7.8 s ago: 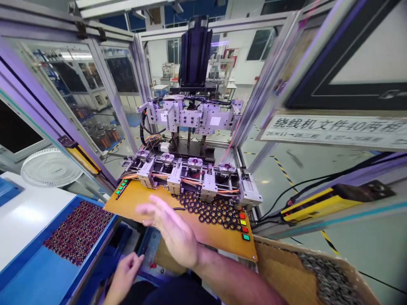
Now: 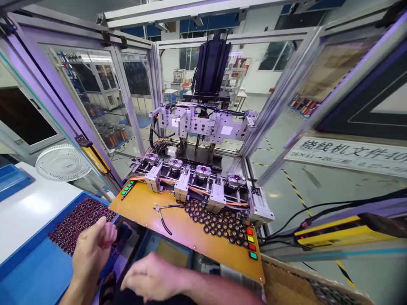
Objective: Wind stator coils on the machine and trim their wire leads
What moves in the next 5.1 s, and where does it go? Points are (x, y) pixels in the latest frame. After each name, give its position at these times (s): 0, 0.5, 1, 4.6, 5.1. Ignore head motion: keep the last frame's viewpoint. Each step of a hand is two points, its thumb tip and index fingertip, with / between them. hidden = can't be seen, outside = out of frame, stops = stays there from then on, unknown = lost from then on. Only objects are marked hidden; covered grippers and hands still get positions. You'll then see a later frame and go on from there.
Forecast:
left hand: (117, 218)/(107, 246) (155, 245)/(159, 243) (153, 239)/(153, 240) (251, 118)/(245, 130) unknown
right hand: (123, 286)/(119, 293) (141, 271)/(136, 239) unknown

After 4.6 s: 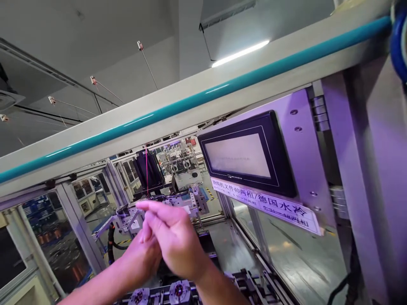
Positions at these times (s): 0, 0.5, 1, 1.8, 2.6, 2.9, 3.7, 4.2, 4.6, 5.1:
thin copper wire: (147, 176) hidden hidden (201, 256) (206, 247) (203, 240) (208, 237) (209, 236) (209, 231) (208, 231)

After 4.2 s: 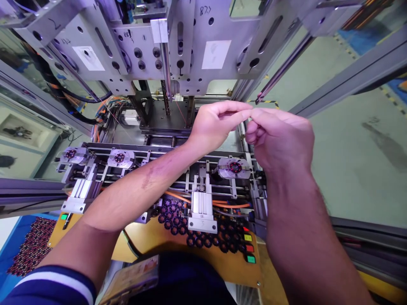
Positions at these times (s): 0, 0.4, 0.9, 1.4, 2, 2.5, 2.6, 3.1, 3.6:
thin copper wire: (251, 112) (256, 102) (254, 102) (255, 102) (261, 102) (263, 99) (263, 99) (259, 100) (319, 101)
left hand: (252, 111)/(253, 112) (248, 97)/(245, 101) (245, 98)/(244, 102) (246, 98)/(245, 102) (250, 101)/(251, 102) (254, 96)/(261, 101) (254, 97)/(260, 102) (252, 99)/(258, 102) (271, 66)/(278, 72)
right hand: (250, 115)/(249, 123) (263, 109)/(262, 108) (266, 108)/(264, 108) (267, 109)/(266, 108) (268, 109)/(268, 107) (265, 105)/(261, 103) (264, 105)/(262, 102) (263, 101)/(259, 102) outside

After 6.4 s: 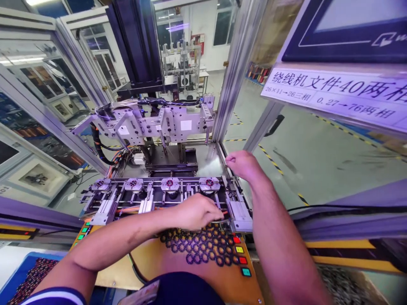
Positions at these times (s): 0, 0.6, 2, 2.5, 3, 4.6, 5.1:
thin copper wire: (225, 185) (220, 170) hidden hidden hidden hidden hidden
left hand: (220, 216)/(224, 221) (208, 166)/(201, 165) (166, 194)/(169, 179) (84, 236)/(84, 231) (89, 230)/(86, 228) unknown
right hand: (231, 165)/(226, 167) (238, 181)/(234, 183) unknown

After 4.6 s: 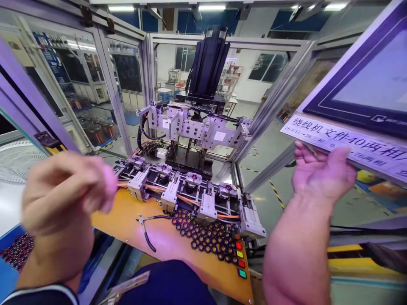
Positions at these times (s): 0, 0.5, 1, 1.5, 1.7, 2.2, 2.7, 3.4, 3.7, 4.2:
black-handled wire cutters: (147, 226) (147, 226) (147, 226) (147, 227) (143, 229) (130, 228) (121, 226) (152, 162) (143, 154) (141, 157)
left hand: (89, 182)/(93, 188) (112, 266)/(100, 274) (126, 269)/(124, 266) (101, 276)/(99, 276) (109, 262)/(109, 262) (122, 232)/(133, 227) (117, 229)/(132, 223) (130, 220)/(132, 216) (129, 219)/(132, 217) (129, 216)/(131, 212)
right hand: (342, 146)/(323, 143) (361, 192)/(322, 181) (201, 265)/(199, 256) (146, 248)/(150, 225) (144, 241)/(144, 226) (136, 237)/(133, 224) (135, 224)/(120, 240) (147, 161)/(154, 168) (137, 151)/(145, 159) (140, 157)/(139, 161)

